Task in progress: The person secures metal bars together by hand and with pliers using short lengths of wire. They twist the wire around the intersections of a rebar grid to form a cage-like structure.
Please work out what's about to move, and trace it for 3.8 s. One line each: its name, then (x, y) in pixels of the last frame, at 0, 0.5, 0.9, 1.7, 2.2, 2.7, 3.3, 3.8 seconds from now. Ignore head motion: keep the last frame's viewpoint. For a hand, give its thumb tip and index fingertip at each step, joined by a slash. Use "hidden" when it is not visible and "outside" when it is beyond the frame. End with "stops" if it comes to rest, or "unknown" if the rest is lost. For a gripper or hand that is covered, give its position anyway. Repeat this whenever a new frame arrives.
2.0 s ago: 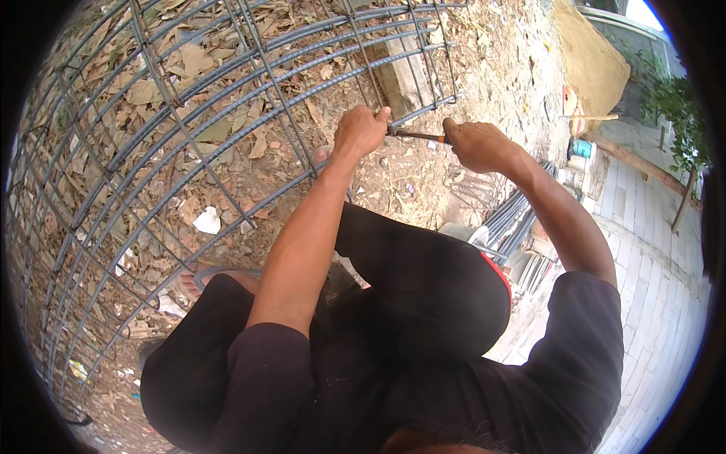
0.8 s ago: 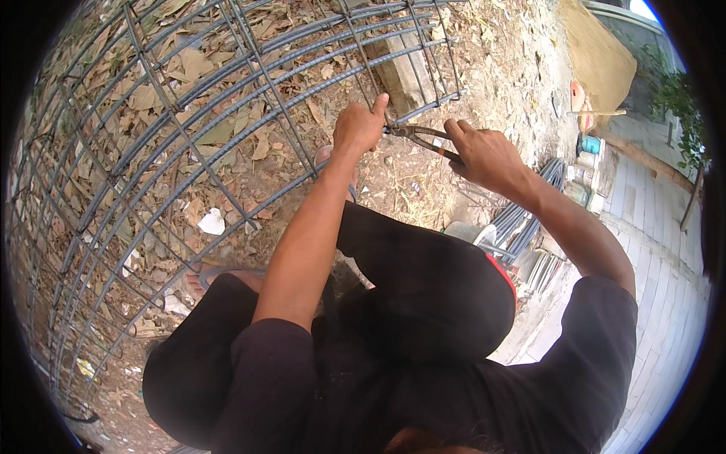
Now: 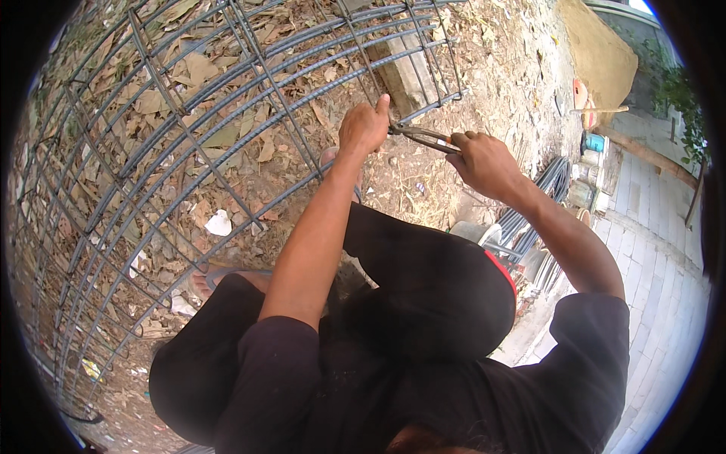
metal tying pliers: (437, 141) (438, 145) (438, 174) (498, 188) stops
short piece of thin tie wire: hidden hidden (376, 120) (361, 154) (363, 141) (384, 160) (372, 130) (352, 102)
left hand: (386, 98)/(373, 124) (381, 97)/(368, 131) (387, 115)/(372, 128) (366, 153)/(353, 155) (367, 140)/(357, 135) (386, 133)/(379, 137) (365, 104)/(359, 113) (328, 75)/(312, 83)
right hand: (451, 148)/(459, 142) (442, 166)/(447, 163) (425, 187)/(411, 181) (397, 148)/(402, 146) (411, 149)/(405, 156) (394, 173)/(387, 168) (391, 160)/(386, 150) (387, 135)/(385, 133)

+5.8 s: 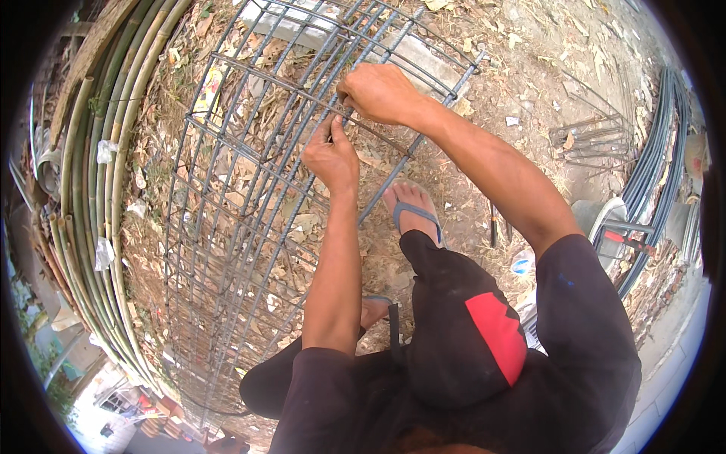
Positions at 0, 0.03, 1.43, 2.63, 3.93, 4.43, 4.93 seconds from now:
metal tying pliers: (499, 220) (499, 220) (499, 220) (499, 220) (499, 220) (493, 206) (431, 191)
left hand: (338, 120)/(335, 118) (338, 121)/(335, 119) (342, 118)/(335, 119) (354, 126)/(346, 121) (252, 283)/(238, 269) (352, 140)/(335, 123) (353, 118)/(355, 107)
right hand: (354, 102)/(356, 98) (352, 102)/(354, 99) (360, 122)/(363, 112) (356, 114)/(343, 110) (498, 220)/(519, 206) (503, 206)/(515, 196) (515, 181)/(500, 165)

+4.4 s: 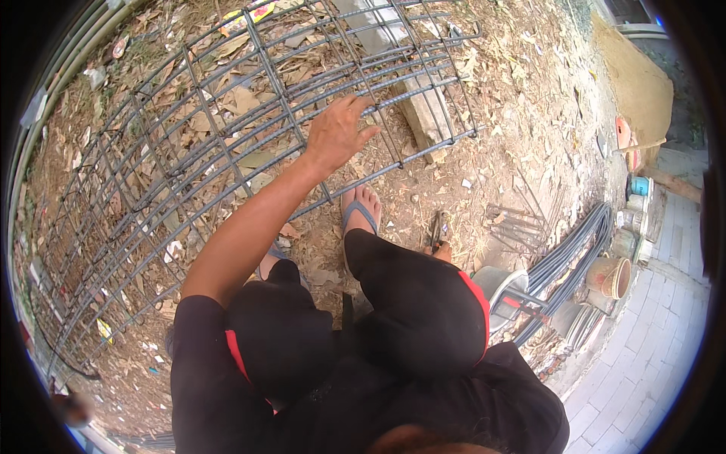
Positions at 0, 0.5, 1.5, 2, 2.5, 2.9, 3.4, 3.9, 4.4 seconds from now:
metal tying pliers: (436, 236) (458, 190) (425, 91) (416, 122) (441, 118) (422, 97) (421, 96) (413, 96) (411, 102)
left hand: (373, 127)/(368, 106) (373, 113)/(379, 106) (355, 146)/(358, 112) (350, 140)/(358, 112) (350, 142)/(357, 111) (350, 140)/(356, 111) (346, 136)/(349, 111) stops
right hand: (428, 247)/(440, 243) (471, 218)/(463, 203) (457, 94)/(443, 83) (425, 123)/(439, 134) (476, 120)/(464, 114) (454, 102)/(446, 90) (452, 108)/(445, 90) (444, 107)/(437, 88) (430, 112)/(436, 105)

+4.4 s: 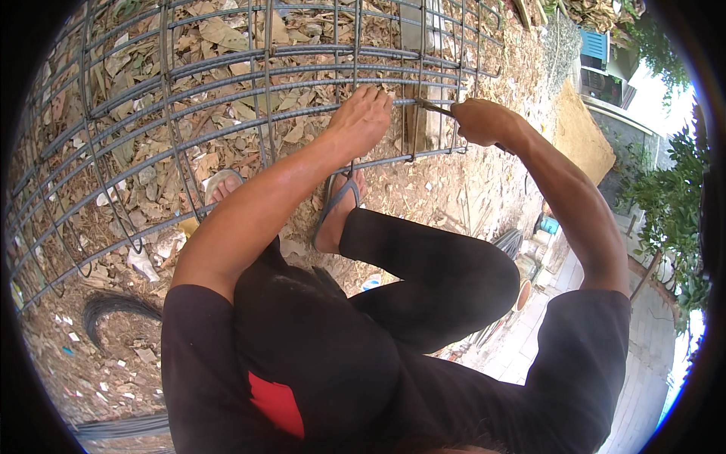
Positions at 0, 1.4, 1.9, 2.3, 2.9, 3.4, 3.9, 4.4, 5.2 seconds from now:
metal tying pliers: (454, 113) (456, 114) (457, 131) (438, 144) (420, 141) (412, 202) (391, 215) (377, 216) hidden
left hand: (373, 115)/(385, 95) (375, 114)/(387, 94) (372, 117)/(386, 96) (368, 122)/(381, 92) (349, 105)/(362, 64) (181, 164)/(177, 68) (179, 144)/(176, 64) (165, 139)/(172, 65) (159, 316)/(127, 322)
right hand: (461, 127)/(464, 123) (464, 120)/(474, 128) (460, 130)/(453, 130) (435, 153)/(432, 148) (423, 141)/(425, 139) (410, 211)/(407, 211) (330, 182)/(338, 175) (339, 177)/(346, 171) (380, 269)/(376, 264)

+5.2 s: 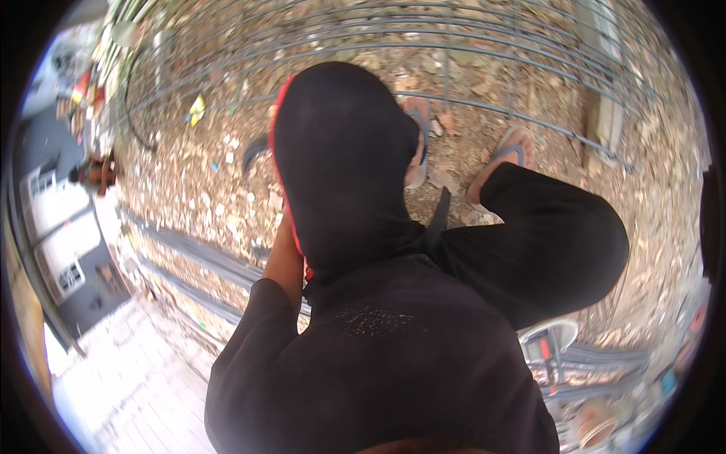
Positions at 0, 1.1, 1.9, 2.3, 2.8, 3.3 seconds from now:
curved bundle of black tie wire: (254, 150) (276, 209) (255, 246) (250, 255) (258, 249) (262, 249)
long strand of thin tie wire: hidden hidden (215, 192) (213, 196) (215, 208) (212, 209)
left hand: (308, 167)/(281, 160) (285, 197)/(291, 205) (263, 239)/(274, 245) (259, 247)/(270, 254) (268, 237)/(276, 244) (271, 236)/(278, 243)
right hand: (513, 271)/(513, 266) outside (225, 183)/(225, 183) (225, 185)/(222, 188) (220, 199)/(221, 198) (221, 200)/(222, 199)

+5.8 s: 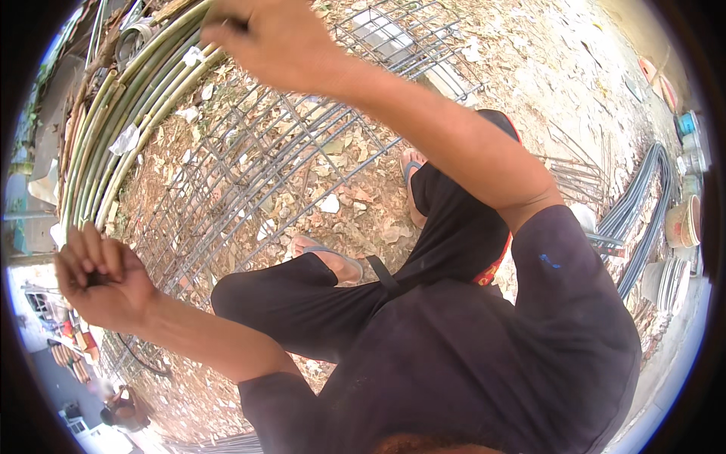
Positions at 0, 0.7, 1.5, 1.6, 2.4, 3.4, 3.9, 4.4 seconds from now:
long strand of thin tie wire: (142, 131) (226, 126) (344, 111) (356, 101) (322, 90) (193, 161) (213, 236) (206, 170)
left hand: (54, 259)/(79, 277) (129, 195)/(129, 203) (340, 114)/(341, 121) (337, 118)/(338, 123) (310, 109)/(319, 115) (113, 217)/(119, 207) (114, 203)/(119, 193) (140, 156)/(152, 146)
right hand: (191, 41)/(196, 36) (326, 65)/(322, 59) (372, 107)/(359, 102) (369, 93)/(367, 87) (338, 74)/(320, 70) (330, 135)/(322, 129) (318, 222)/(319, 214) (298, 201)/(288, 181)

